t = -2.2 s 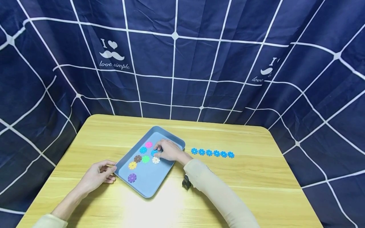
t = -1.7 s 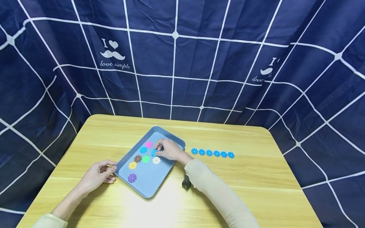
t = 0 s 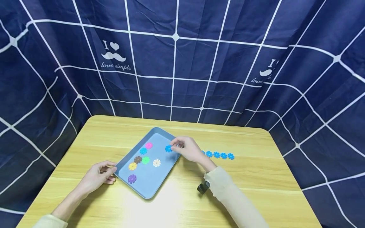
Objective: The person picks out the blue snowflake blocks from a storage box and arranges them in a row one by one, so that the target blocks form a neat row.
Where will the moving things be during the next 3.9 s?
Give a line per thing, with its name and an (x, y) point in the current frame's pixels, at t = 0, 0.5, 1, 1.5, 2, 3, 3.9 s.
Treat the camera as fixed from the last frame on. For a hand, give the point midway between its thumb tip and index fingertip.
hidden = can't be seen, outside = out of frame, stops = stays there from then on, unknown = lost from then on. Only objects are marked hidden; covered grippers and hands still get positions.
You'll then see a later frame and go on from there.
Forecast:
blue snowflake block: (168, 149) (181, 149) (202, 151) (220, 153) (231, 153) (239, 157) (238, 157)
right hand: (175, 148) (188, 149) (210, 150) (228, 153) (240, 153) (248, 157) (247, 157)

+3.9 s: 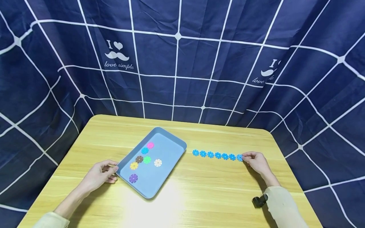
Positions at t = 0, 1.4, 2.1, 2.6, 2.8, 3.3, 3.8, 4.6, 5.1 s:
right hand: (249, 158) (211, 146) (176, 150) (161, 152) (158, 152) (153, 153) (151, 151) (149, 153) (151, 154)

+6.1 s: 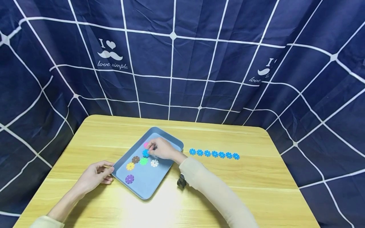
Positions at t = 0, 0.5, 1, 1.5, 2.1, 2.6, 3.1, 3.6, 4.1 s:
blue snowflake block: (146, 153) (152, 155) (160, 156) (168, 157) (189, 155) (209, 153) (230, 153) (243, 154) (245, 157)
right hand: (153, 152) (158, 154) (166, 156) (175, 158) (196, 155) (218, 153) (239, 152) (253, 154) (254, 157)

